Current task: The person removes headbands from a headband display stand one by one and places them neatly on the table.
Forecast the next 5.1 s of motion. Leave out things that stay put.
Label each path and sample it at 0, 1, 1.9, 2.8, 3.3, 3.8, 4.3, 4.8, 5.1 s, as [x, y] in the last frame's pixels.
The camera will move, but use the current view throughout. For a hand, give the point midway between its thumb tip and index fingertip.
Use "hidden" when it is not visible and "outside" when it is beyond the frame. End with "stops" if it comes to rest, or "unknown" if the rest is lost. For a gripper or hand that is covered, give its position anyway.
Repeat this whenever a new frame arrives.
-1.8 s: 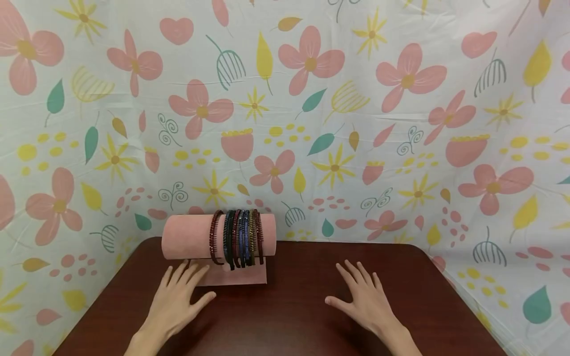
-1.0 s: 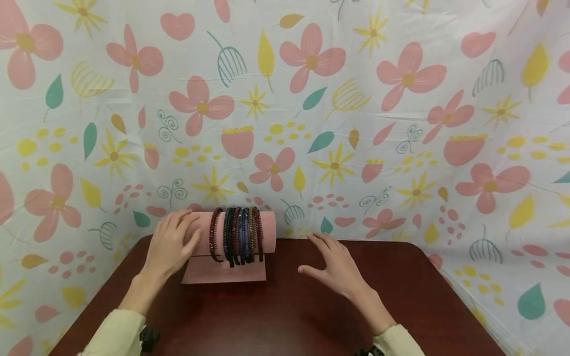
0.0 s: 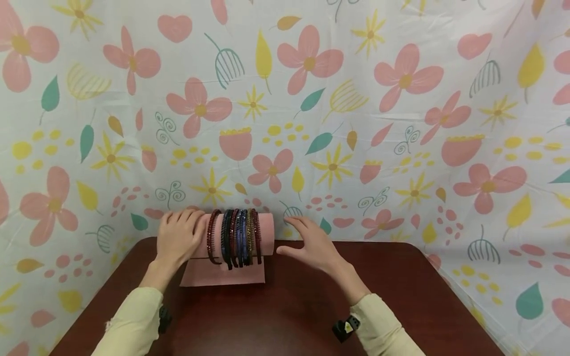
dark red beaded headband: [257, 235] [257, 235] [257, 234] [260, 233] [264, 232] [274, 233] [279, 238] [284, 244] [286, 251]
right hand: [291, 234] [267, 225] [261, 226] [264, 229] [269, 228] [278, 229] [283, 231] [287, 236] [289, 242]

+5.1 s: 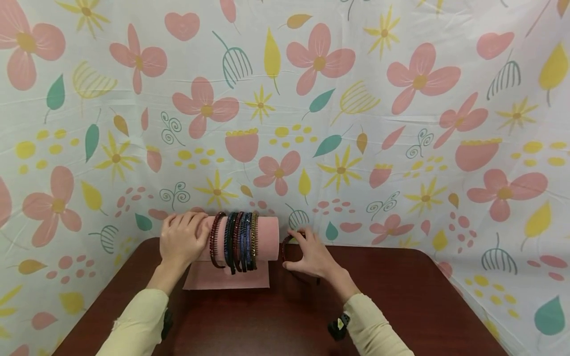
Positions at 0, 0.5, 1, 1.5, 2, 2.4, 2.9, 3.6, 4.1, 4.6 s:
dark red beaded headband: [292, 256] [288, 273] [286, 281] [289, 284] [295, 284] stops
right hand: [295, 247] [292, 263] [289, 271] [290, 269] [299, 246] [296, 228] [280, 223] [261, 231] stops

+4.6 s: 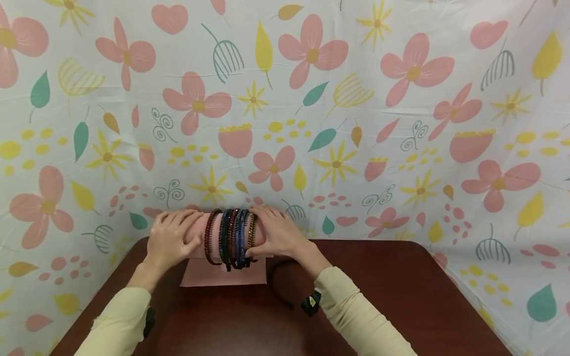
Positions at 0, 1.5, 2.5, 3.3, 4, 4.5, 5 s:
gold beaded headband: [251, 235] [283, 231] [307, 242] [324, 264] [327, 272] [330, 276] [337, 277]
right hand: [257, 231] [288, 224] [313, 234] [331, 245] [335, 256] [333, 262] [328, 250]

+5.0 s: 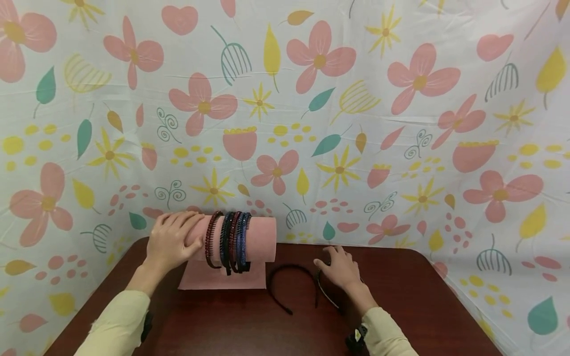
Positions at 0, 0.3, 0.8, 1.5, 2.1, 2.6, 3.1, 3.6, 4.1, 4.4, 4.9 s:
blue beaded headband: [244, 240] [244, 240] [244, 240] [244, 240] [244, 240] [244, 240] [244, 238] [250, 238] [255, 238] [259, 238] [267, 238]
right hand: [329, 255] [319, 247] [306, 238] [288, 225] [266, 222] [254, 225] [252, 229] [257, 232] [261, 231] [264, 232] [271, 231]

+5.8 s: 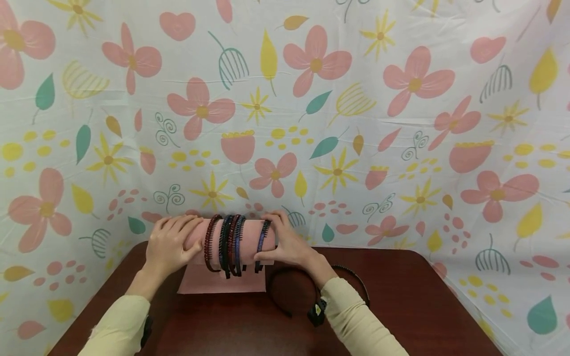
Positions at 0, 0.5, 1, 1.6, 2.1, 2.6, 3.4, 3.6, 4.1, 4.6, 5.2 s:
blue beaded headband: [261, 241] [260, 242] [260, 242] [261, 241] [267, 240] [284, 240] [312, 249] [320, 253] [340, 265] [356, 272] [371, 277]
right hand: [267, 236] [267, 235] [266, 234] [267, 234] [272, 232] [290, 234] [318, 242] [326, 246] [345, 254] [360, 261] [373, 268]

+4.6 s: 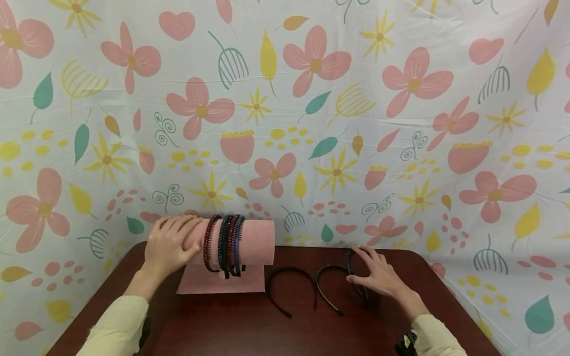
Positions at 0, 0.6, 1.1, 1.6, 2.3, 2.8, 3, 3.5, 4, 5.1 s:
blue beaded headband: [355, 272] [370, 277] [373, 281] [374, 281] [383, 285] stops
right hand: [360, 261] [372, 268] [374, 270] [373, 273] [373, 265] [353, 252] [346, 248] [326, 241] [300, 232] [254, 228]

